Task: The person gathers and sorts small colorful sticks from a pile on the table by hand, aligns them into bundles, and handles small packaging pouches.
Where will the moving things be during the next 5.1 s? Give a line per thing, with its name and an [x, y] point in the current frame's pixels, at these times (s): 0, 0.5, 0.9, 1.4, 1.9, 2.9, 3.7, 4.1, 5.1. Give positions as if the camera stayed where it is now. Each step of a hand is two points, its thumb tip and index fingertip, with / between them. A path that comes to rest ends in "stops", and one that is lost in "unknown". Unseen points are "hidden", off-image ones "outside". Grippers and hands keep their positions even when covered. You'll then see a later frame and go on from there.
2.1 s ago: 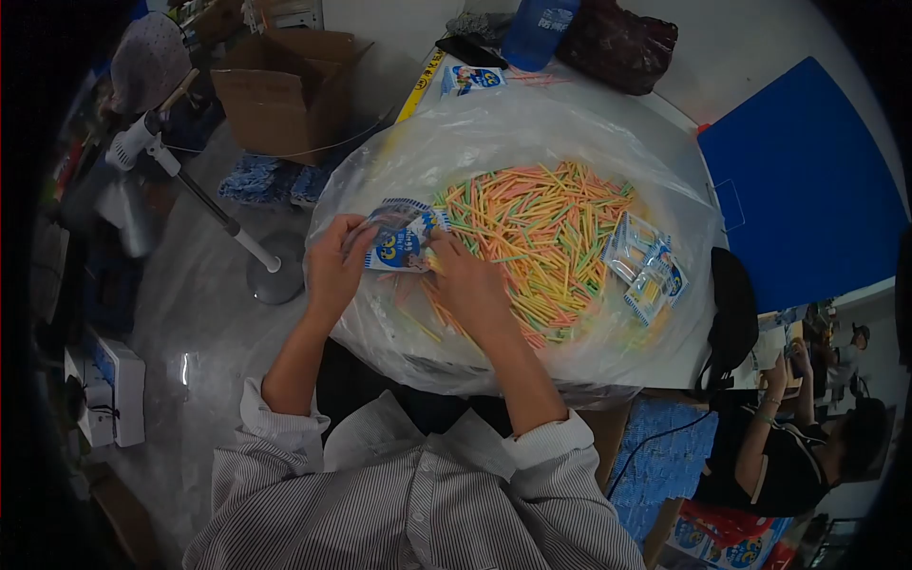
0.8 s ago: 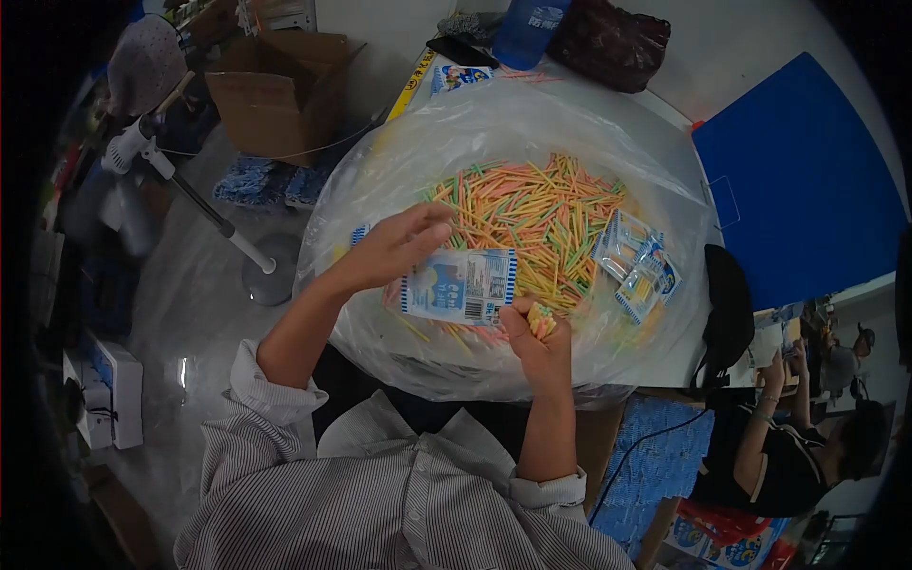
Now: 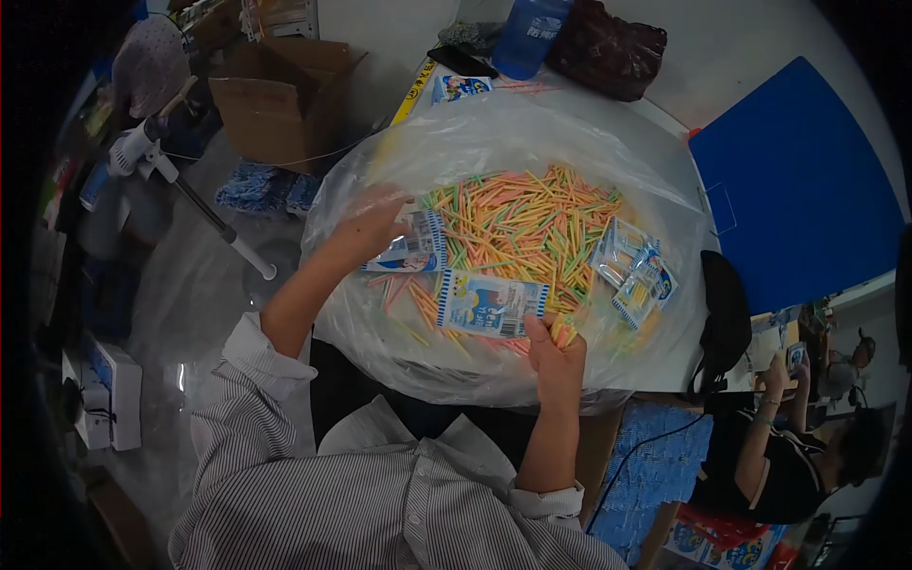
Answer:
blue and white packaging pouch: [492, 304] [472, 303] [453, 311] [450, 295] [448, 302] [445, 288] [583, 263] [628, 255] [628, 258]
bundle of colorful sticks: [563, 331] [547, 327] [471, 348] [488, 339] [481, 335] [448, 301] hidden hidden hidden
left hand: [405, 230]/[403, 200] [453, 288]/[443, 241] [446, 321]/[438, 289] [438, 329]/[439, 299] [438, 305]/[433, 298] [423, 282]/[422, 284] [456, 345]/[464, 318] [434, 320]/[434, 301] [417, 326]/[418, 315]
right hand: [533, 317]/[528, 318] [505, 323]/[509, 320] [456, 335]/[465, 332] [477, 317]/[484, 313] [454, 336]/[481, 318] [445, 322]/[465, 281] [497, 339]/[495, 324] [669, 265]/[683, 263] [487, 258]/[498, 244]

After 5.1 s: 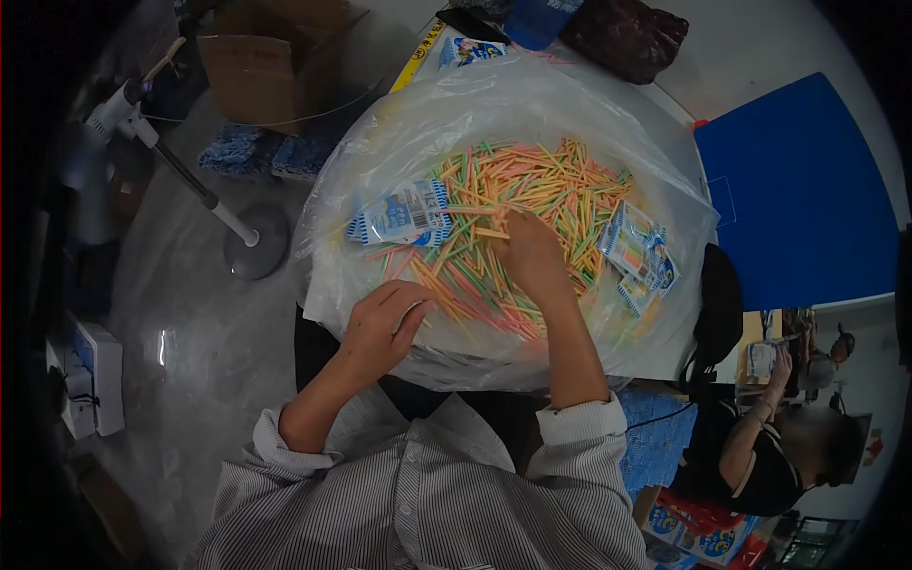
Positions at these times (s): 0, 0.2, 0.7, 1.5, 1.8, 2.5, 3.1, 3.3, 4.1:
bundle of colorful sticks: hidden hidden [481, 251] [474, 257] [469, 260] [436, 239] [448, 218] [437, 212] [468, 284]
left hand: [425, 309]/[427, 297] [425, 298]/[432, 289] [485, 259]/[482, 227] [491, 253]/[496, 267] [486, 261]/[493, 268] [450, 229]/[463, 235] [457, 204]/[474, 207] [443, 185]/[459, 183] [474, 284]/[488, 284]
right hand: [498, 235]/[510, 221] [523, 222]/[530, 232] [497, 246]/[478, 247] [501, 228]/[525, 188] [482, 238]/[477, 216] [673, 554]/[685, 546] [500, 262]/[499, 242] [474, 282]/[483, 260] [499, 254]/[462, 250]

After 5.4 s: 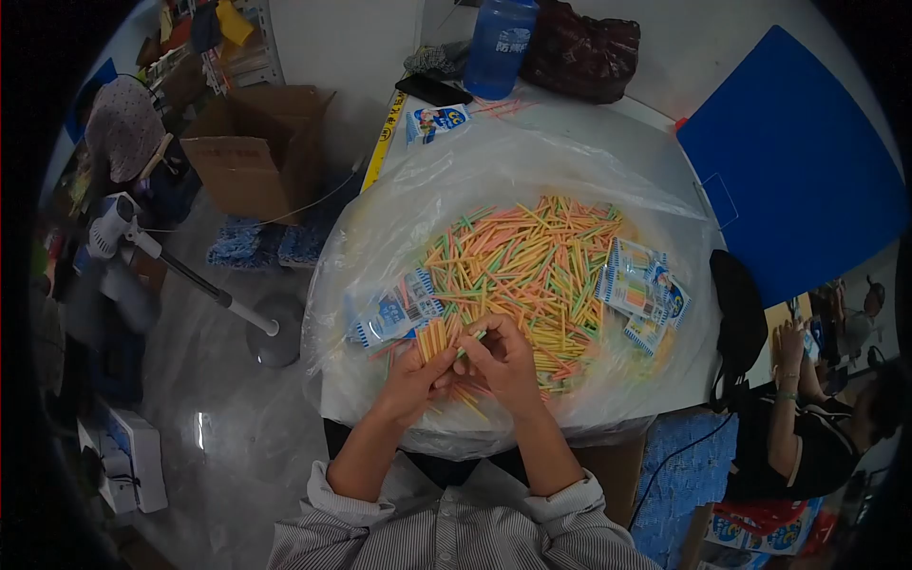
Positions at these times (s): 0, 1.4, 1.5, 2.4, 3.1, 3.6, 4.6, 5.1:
bundle of colorful sticks: [440, 342] [450, 347] [448, 348] [447, 351] [452, 354] [458, 359] [460, 364] [467, 398]
left hand: [450, 347]/[460, 348] [461, 357]/[464, 357] [460, 356]/[463, 356] [461, 356]/[463, 360] [463, 356]/[470, 368] [462, 368]/[469, 380] [462, 372]/[471, 388] [469, 401]/[479, 412]
right hand: [466, 341]/[475, 334] [468, 341]/[466, 332] [467, 341]/[467, 332] [466, 342]/[463, 331] [460, 343]/[457, 330] [456, 349]/[452, 347] [456, 350]/[448, 341] [464, 374]/[441, 367]

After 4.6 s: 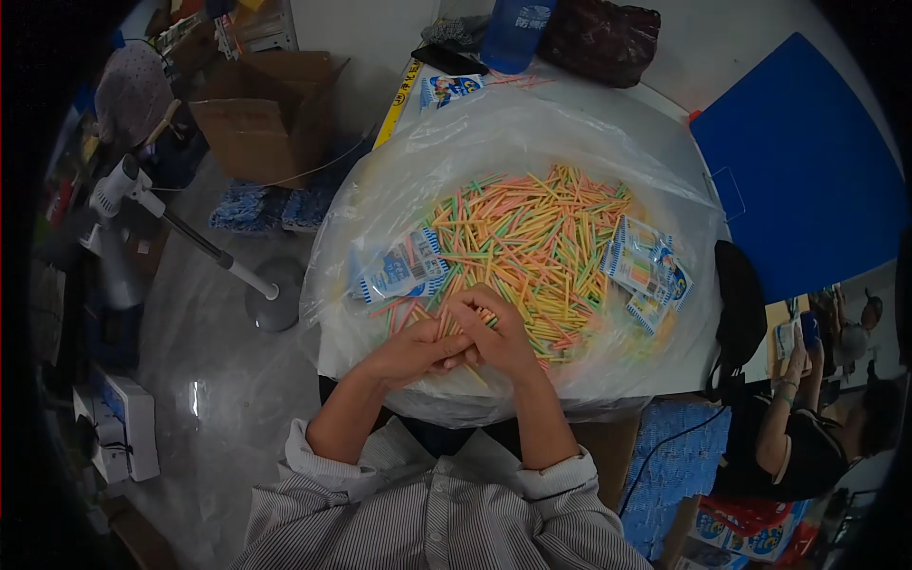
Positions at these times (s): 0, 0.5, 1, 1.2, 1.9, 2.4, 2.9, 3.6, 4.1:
blue and white packaging pouch: [399, 266] [399, 266] [396, 267] [390, 276] [437, 349] [423, 336] [420, 316] [406, 292] [432, 305]
bundle of colorful sticks: [463, 323] [469, 357] [536, 340] [526, 341] [475, 364] [451, 374] [441, 371] [495, 343] [474, 343]
left hand: [465, 332]/[473, 349] [470, 360]/[479, 373] [362, 293]/[371, 272] [371, 294]/[371, 278] [449, 374]/[424, 318] [428, 376]/[412, 330] [409, 358]/[409, 334] [416, 330]/[412, 320] [450, 345]/[448, 335]
right hand: [460, 308]/[453, 299] [467, 332]/[444, 324] [512, 332]/[512, 333] [501, 337]/[500, 328] [450, 365]/[471, 359] [424, 379]/[449, 362] [438, 370]/[446, 355] [467, 344]/[483, 328] [461, 361]/[489, 326]

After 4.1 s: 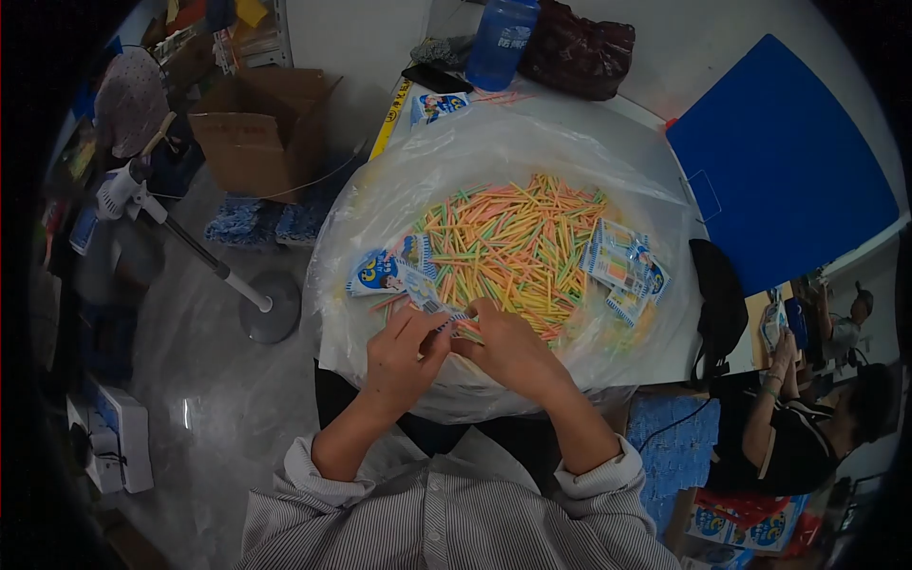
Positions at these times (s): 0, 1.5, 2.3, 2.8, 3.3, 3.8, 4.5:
blue and white packaging pouch: [426, 298] [536, 303] [613, 254] stops
bundle of colorful sticks: hidden hidden hidden hidden [456, 317] [474, 281] [469, 282]
left hand: [443, 329]/[442, 318] [436, 335]/[432, 313] [420, 348]/[419, 339] [440, 341]/[434, 334] [447, 331]/[441, 327] [462, 290]/[460, 274] [474, 302]/[477, 303]
right hand: [453, 346]/[478, 314] [562, 282]/[556, 272] [457, 323]/[466, 292] [468, 312]/[479, 308] [461, 321]/[467, 318] [470, 288]/[472, 290] [485, 288]/[482, 277]

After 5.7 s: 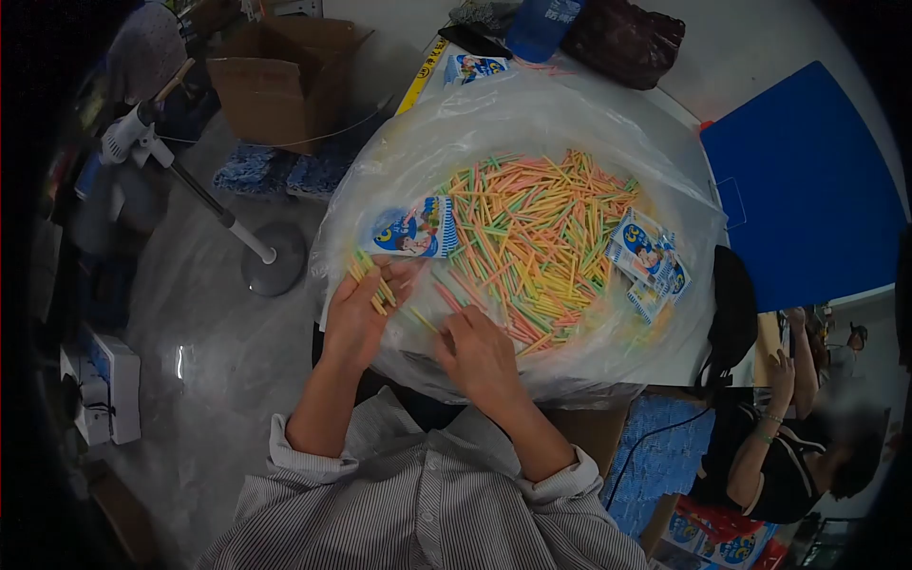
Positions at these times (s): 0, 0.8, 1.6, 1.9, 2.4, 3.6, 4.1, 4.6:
bundle of colorful sticks: [370, 282] [390, 301] [441, 285] [433, 274] [456, 289] [449, 299] [440, 281] [465, 313]
left hand: [371, 268]/[385, 258] [393, 287]/[409, 277] [441, 264]/[454, 252] [437, 256]/[447, 242] [462, 272]/[477, 264] [455, 283]/[470, 274] [454, 273]/[465, 265] [477, 315]/[495, 318]
right hand: [444, 338]/[449, 328] [466, 279]/[479, 279] [480, 264]/[481, 257] [471, 277]/[472, 264] [483, 266]/[480, 256] [553, 296]/[557, 290] [482, 308]/[476, 272] [483, 290]/[462, 280]

